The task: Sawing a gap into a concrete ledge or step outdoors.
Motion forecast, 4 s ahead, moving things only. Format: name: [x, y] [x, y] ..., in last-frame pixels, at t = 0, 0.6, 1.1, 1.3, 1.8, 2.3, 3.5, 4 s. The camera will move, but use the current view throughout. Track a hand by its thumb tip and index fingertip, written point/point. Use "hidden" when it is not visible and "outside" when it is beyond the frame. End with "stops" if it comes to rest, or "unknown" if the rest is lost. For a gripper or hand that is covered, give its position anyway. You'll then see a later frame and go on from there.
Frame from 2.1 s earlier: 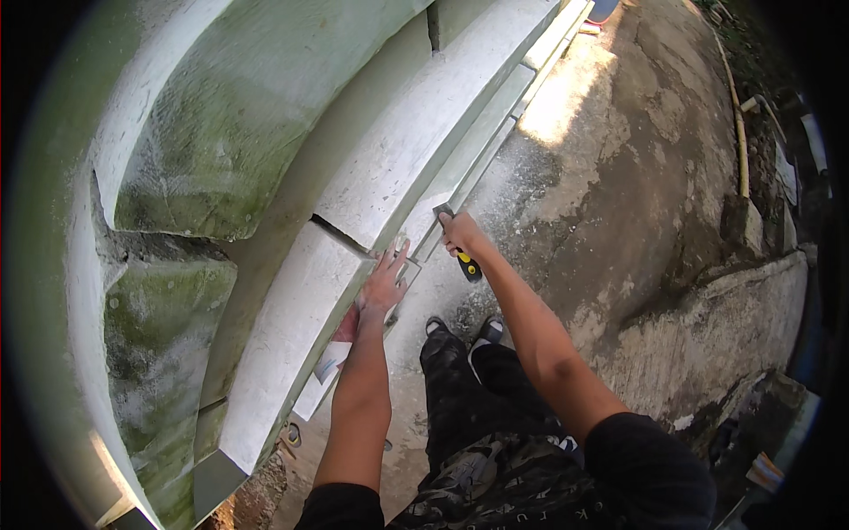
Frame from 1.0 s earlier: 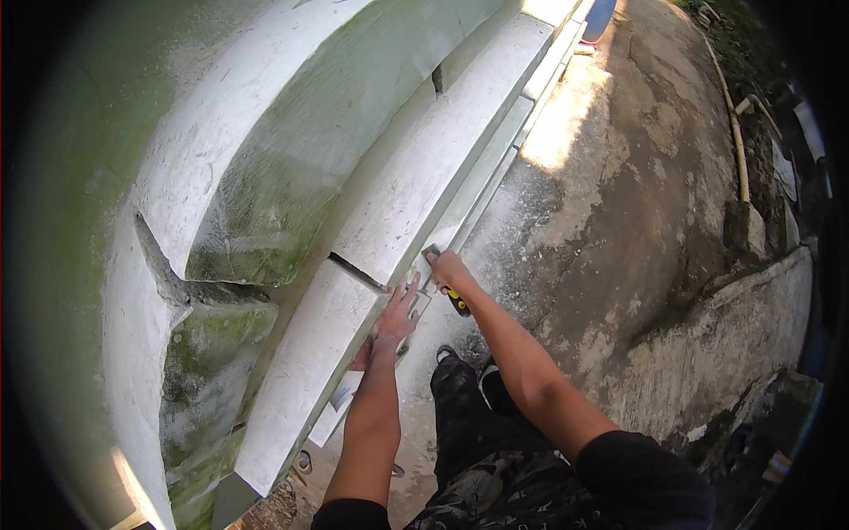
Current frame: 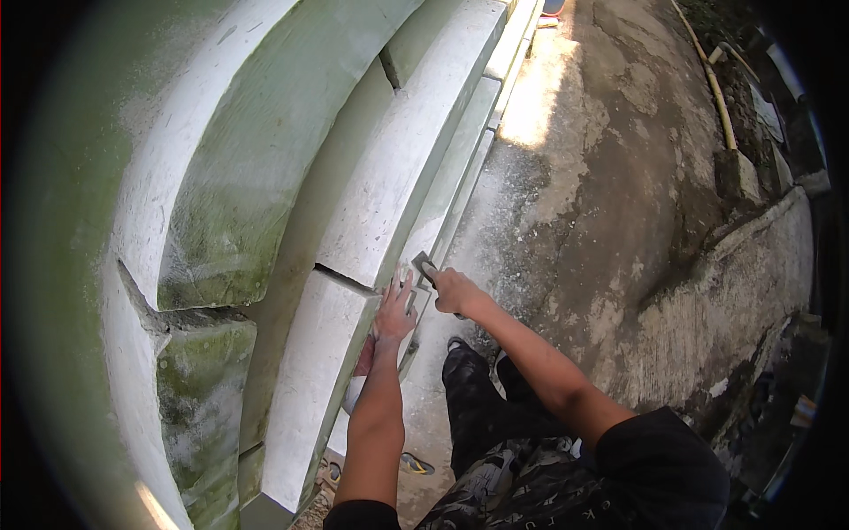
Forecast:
scraper with black and yellow handle: [436, 281] [428, 263] [418, 270] [416, 270] [414, 274] [415, 285] [425, 264] [428, 258]
left hand: [413, 311]/[410, 273] [412, 312]/[410, 276] [414, 310]/[392, 273] [418, 311]/[393, 271] [418, 311]/[390, 271] [417, 314]/[389, 274] [416, 311]/[387, 272] [420, 309]/[397, 270]
right hand: [440, 294]/[427, 263] [429, 281]/[415, 250] [418, 288]/[407, 254] [418, 297]/[409, 260] [414, 294]/[404, 260] [418, 303]/[404, 268] [427, 287]/[418, 249] [424, 274]/[421, 240]

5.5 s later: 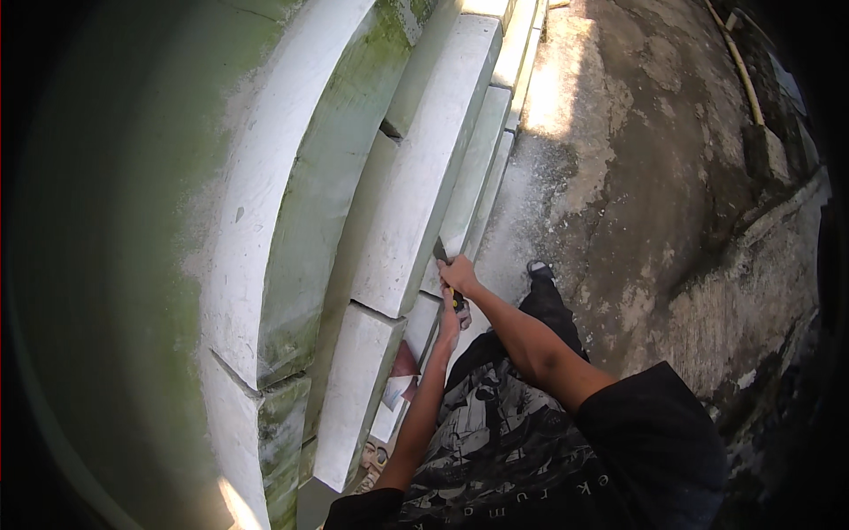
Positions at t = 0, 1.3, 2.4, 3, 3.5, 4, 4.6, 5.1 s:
right hand: [439, 261]/[445, 272] [440, 258]/[445, 265] [437, 267]/[443, 273] [464, 288]/[449, 257] [458, 280]/[444, 254] [456, 271]/[444, 250] [457, 278]/[443, 257] [456, 284]/[441, 261]

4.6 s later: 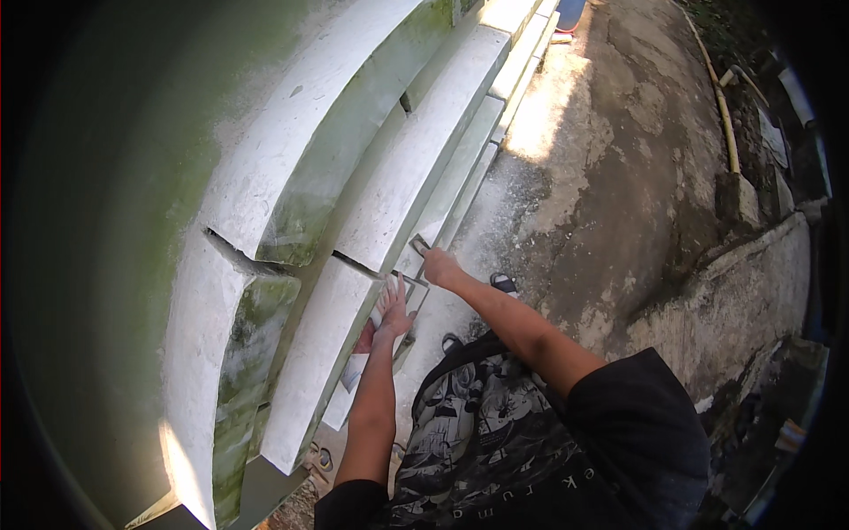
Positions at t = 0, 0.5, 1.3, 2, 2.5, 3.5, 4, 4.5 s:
right hand: [430, 265]/[419, 243] [429, 270]/[417, 246] [429, 269]/[418, 243] [428, 268]/[438, 285] [416, 263]/[428, 282] [411, 267]/[423, 286] [412, 267]/[421, 286] [413, 259]/[422, 278]

